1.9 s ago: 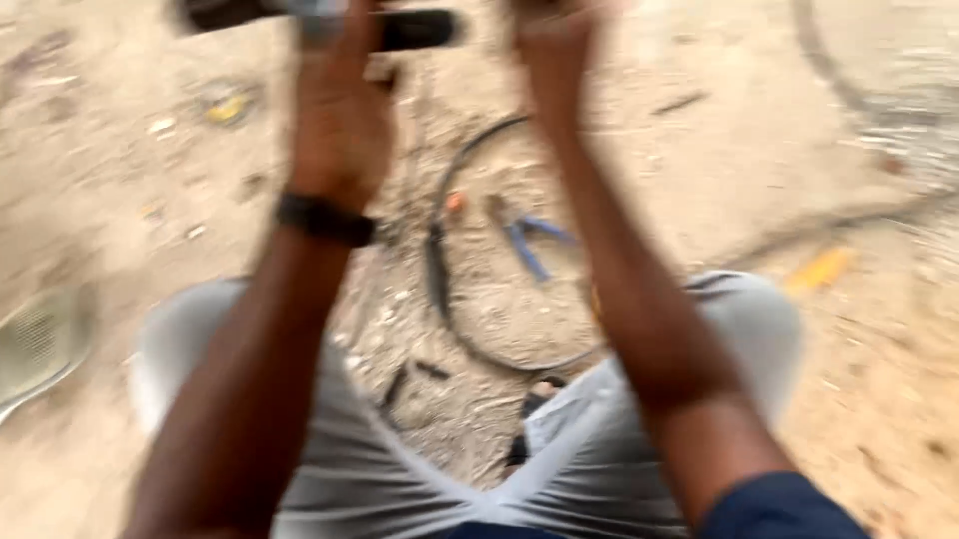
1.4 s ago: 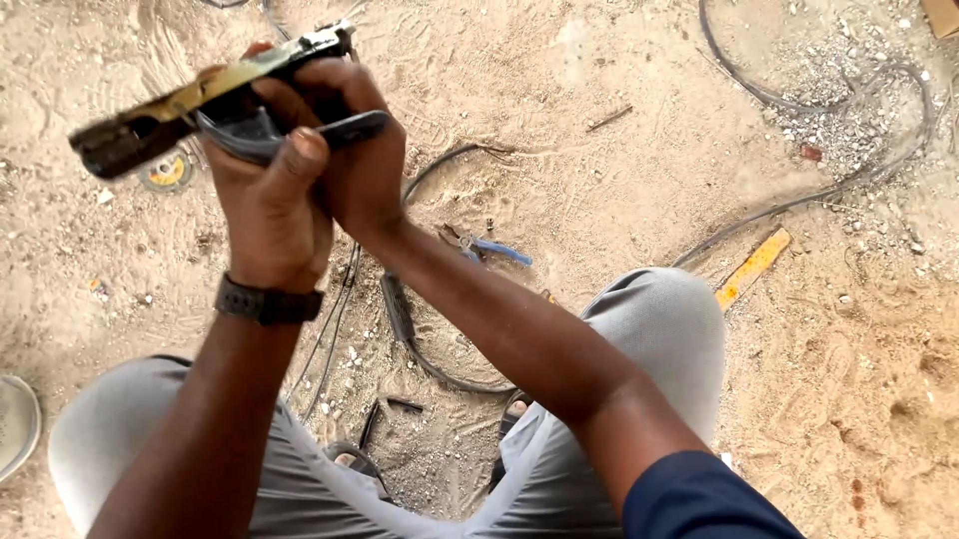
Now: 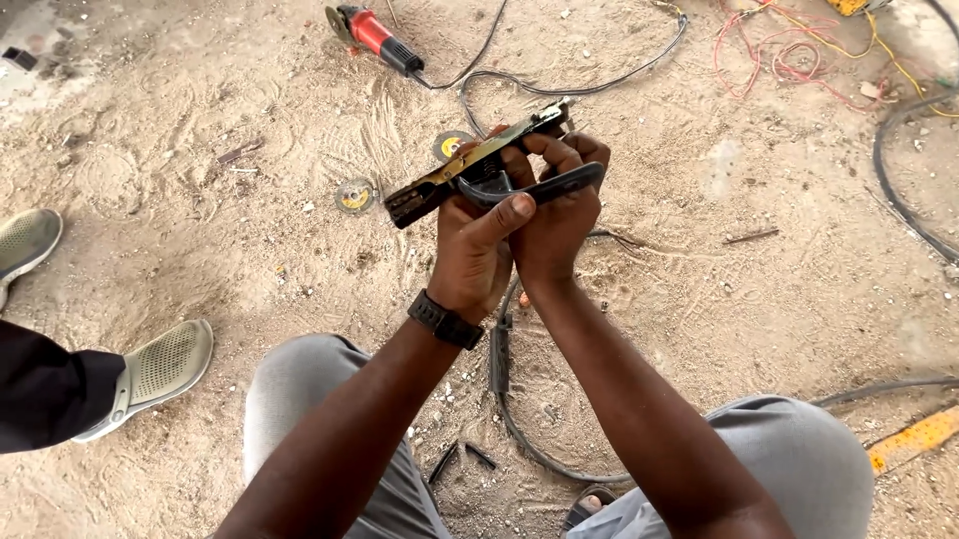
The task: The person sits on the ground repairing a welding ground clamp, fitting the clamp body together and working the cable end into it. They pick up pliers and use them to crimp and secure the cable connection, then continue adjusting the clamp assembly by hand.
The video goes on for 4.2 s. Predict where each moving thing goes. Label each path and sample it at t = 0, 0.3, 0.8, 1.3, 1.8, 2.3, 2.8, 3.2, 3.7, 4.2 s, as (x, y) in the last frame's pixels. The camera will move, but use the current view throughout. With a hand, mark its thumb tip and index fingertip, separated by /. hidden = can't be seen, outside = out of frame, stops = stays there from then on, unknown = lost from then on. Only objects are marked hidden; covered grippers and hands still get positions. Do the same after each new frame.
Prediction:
black and brass welding clamp: (482, 165) (484, 165) (481, 151) (474, 172) (485, 149) (488, 154) (486, 139) (483, 130) stops
left hand: (525, 202)/(498, 138) (525, 199)/(503, 142) (490, 176)/(491, 137) (415, 135)/(481, 169) (417, 155)/(481, 148) (494, 168)/(493, 170) (492, 172)/(498, 154) (479, 168)/(480, 148) (491, 171)/(495, 155) (475, 168)/(482, 150)
right hand: (512, 157)/(530, 151) (512, 154)/(539, 147) (542, 158)/(567, 147) (526, 181)/(507, 168) (538, 167)/(527, 163) (536, 164)/(524, 165) (523, 151)/(517, 170) (514, 162)/(515, 160) (522, 154)/(522, 165) (525, 148)/(514, 163)

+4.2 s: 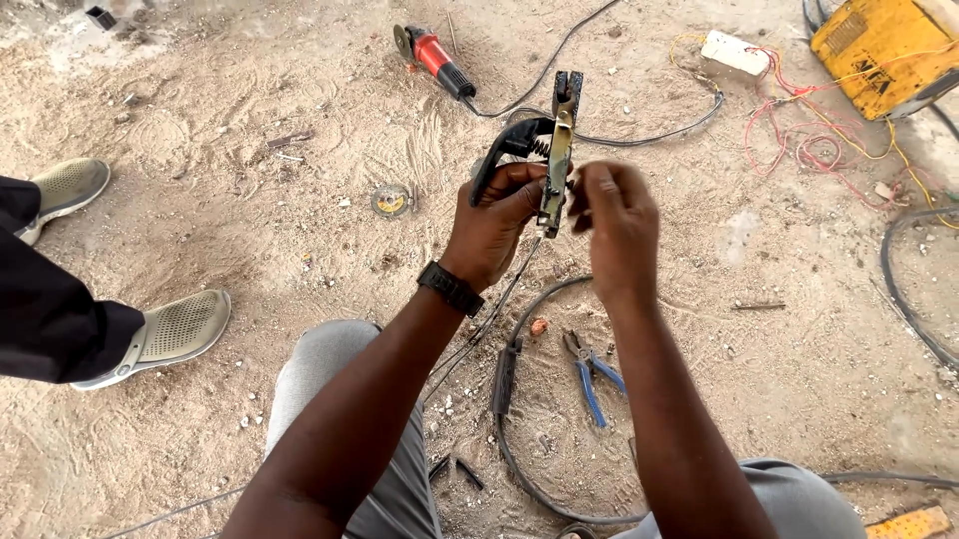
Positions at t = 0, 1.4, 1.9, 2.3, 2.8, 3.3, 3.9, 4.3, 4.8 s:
black and brass welding clamp: (550, 151) (537, 163) (561, 186) (571, 174) (598, 169) (614, 175) (562, 192) (553, 186) (555, 186)
left hand: (536, 185)/(544, 170) (533, 187)/(541, 180) (556, 226)/(557, 207) (567, 217)/(568, 197) (583, 232)/(580, 231) (583, 242)/(573, 186) (562, 216)/(560, 214) (545, 194)/(556, 186) (530, 178)/(571, 184)
right hand: (588, 174)/(573, 186) (566, 204)/(566, 194) (585, 205)/(566, 197) (594, 195)/(571, 191) (608, 193)/(589, 190) (600, 191)/(579, 181) (556, 204)/(535, 210) (527, 361)/(539, 371) (607, 325)/(617, 318)

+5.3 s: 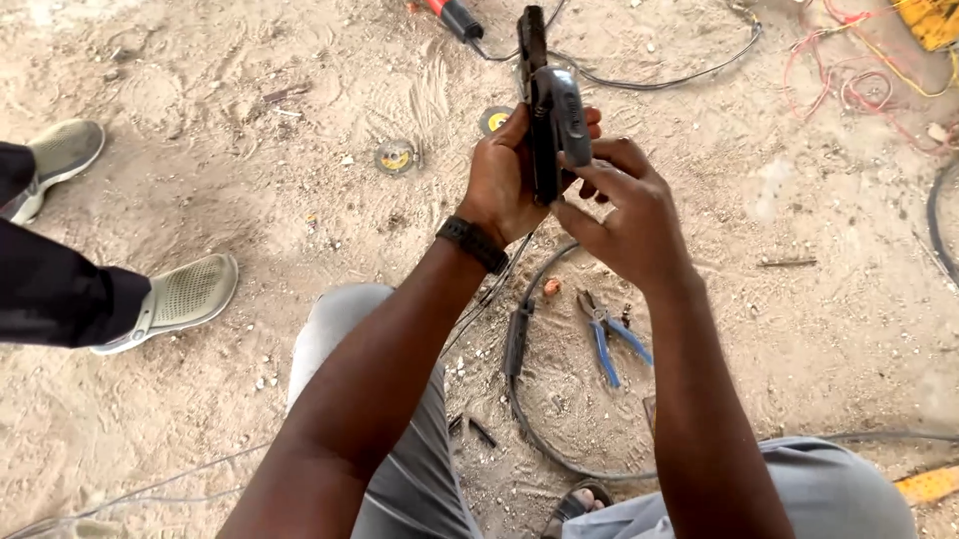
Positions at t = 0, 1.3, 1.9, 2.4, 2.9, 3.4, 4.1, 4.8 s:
black and brass welding clamp: (550, 109) (550, 111) (534, 115) (532, 113) (520, 123) (512, 122) (504, 120) (478, 112)
small black metal plate with holes: (587, 169) (618, 142) (619, 153) (604, 184) (597, 189) (599, 190) (670, 129) hidden
left hand: (513, 110)/(571, 95) (548, 110)/(563, 123) (502, 100)/(556, 118) (506, 106)/(550, 128) (501, 128)/(540, 130) (477, 127)/(534, 128) (481, 117)/(523, 127) (456, 84)/(483, 116)
right hand: (552, 209)/(558, 159) (643, 147)/(637, 143) (654, 157)/(656, 148) (591, 188)/(597, 176) (575, 204)/(585, 173) (580, 193)/(585, 180) (671, 133)/(714, 85) (619, 200)/(612, 198)

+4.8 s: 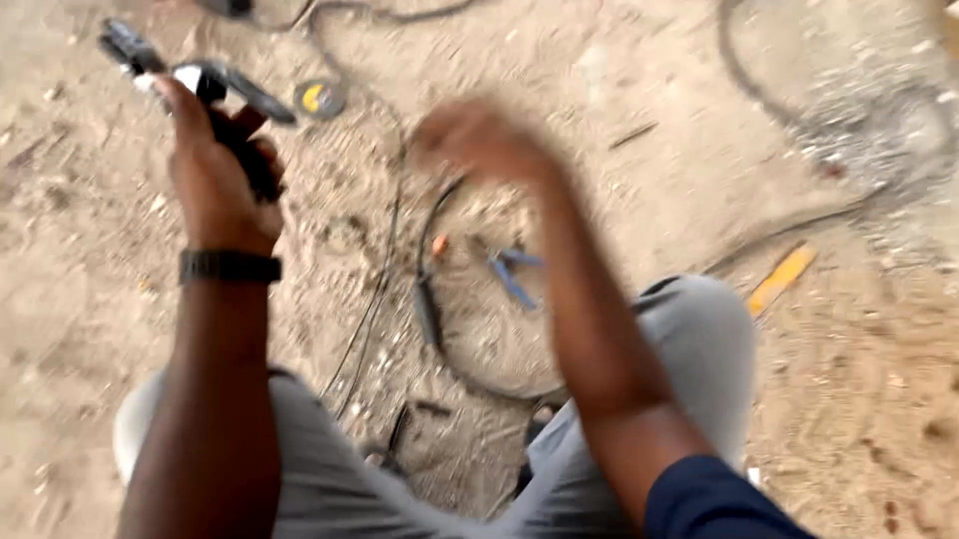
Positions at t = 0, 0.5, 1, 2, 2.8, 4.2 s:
black and brass welding clamp: (207, 108) (227, 139) (245, 168) (257, 91) (248, 89) (212, 103)
small black metal plate with holes: hidden hidden (512, 133) (584, 27) (350, 130) (323, 123)
left hand: (153, 84)/(219, 109) (190, 127)/(214, 154) (197, 102)/(222, 123) (186, 71)/(296, 76) (155, 94)/(277, 46) (226, 74)/(267, 108)
right hand: (413, 147)/(410, 146) (437, 149)/(438, 149) (532, 131)/(541, 128) (570, 53)/outside (320, 165)/(319, 130) (311, 180)/(303, 158)

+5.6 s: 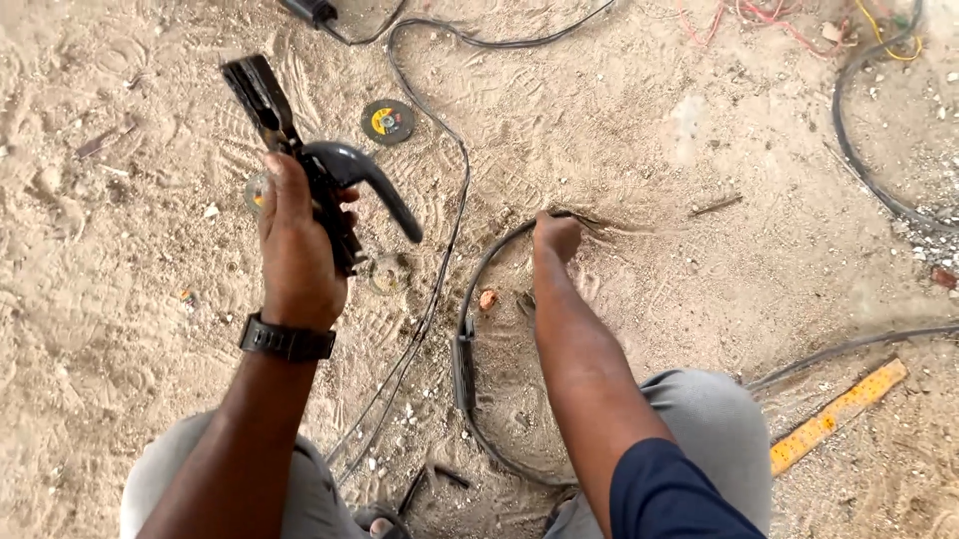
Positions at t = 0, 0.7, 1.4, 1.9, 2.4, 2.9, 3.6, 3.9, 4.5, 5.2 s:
black and brass welding clamp: (307, 165) (302, 165) (347, 175) (375, 214) (426, 219) (459, 231) (443, 234) (455, 233) (452, 236) (467, 233)
thick black welding cable with sleeve: (465, 371) (468, 399) (460, 407) (454, 413) (456, 411) (452, 406) (450, 412) (453, 404) stops
small black metal plate with holes: hidden hidden hidden (519, 212) (522, 237) (511, 238) (515, 251) (523, 286) (509, 262) (516, 255)
left hand: (277, 162)/(323, 162) (249, 158)/(311, 148) (382, 181)/(394, 157) (423, 244)/(425, 225) (466, 272)/(465, 264) (479, 282)/(477, 280) (467, 295)/(473, 276) (479, 285)/(483, 257) (469, 290)/(479, 267) (483, 281)/(487, 251)
right hand: (541, 212)/(547, 228) (478, 181)/(472, 192) (452, 272)/(441, 265) (516, 243)/(502, 214) (499, 274)/(494, 254) (509, 280)/(507, 264) (493, 288)/(496, 280) (511, 259)/(515, 281) (514, 306)/(499, 288) (518, 275)/(506, 273)

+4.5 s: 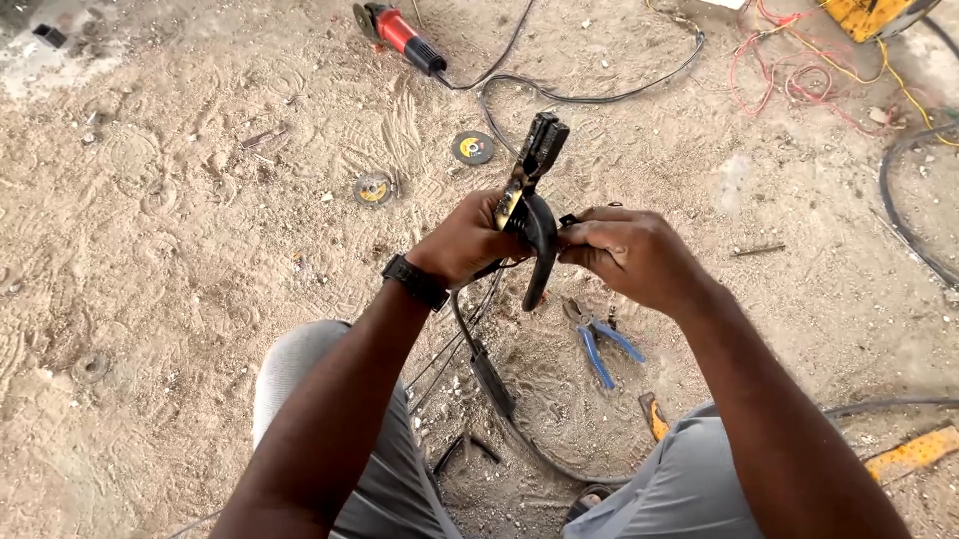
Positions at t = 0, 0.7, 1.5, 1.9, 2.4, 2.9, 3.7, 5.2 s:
black and brass welding clamp: (529, 201) (539, 205) (525, 192) (491, 168) (473, 164) (435, 166) (453, 170) (494, 142)
thick black welding cable with sleeve: (491, 382) (493, 385) (490, 390) (491, 387) (489, 394) (489, 415) stops
small black metal plate with holes: (571, 223) (578, 217) (586, 209) (551, 229) (518, 247) (518, 258) (523, 260) hidden
left hand: (535, 246)/(546, 229) (546, 246)/(552, 223) (539, 240)/(549, 222) (528, 201)/(525, 189) (479, 153)/(506, 161) (377, 141)/(463, 150) (397, 145)/(475, 156) (506, 201)/(496, 143)
right hand: (570, 260)/(560, 243) (574, 250)/(564, 248) (564, 239)/(566, 234) (560, 224)/(541, 219) (517, 259)/(506, 268) (510, 278)/(503, 285) (503, 264)/(506, 288) (521, 247)/(528, 270)

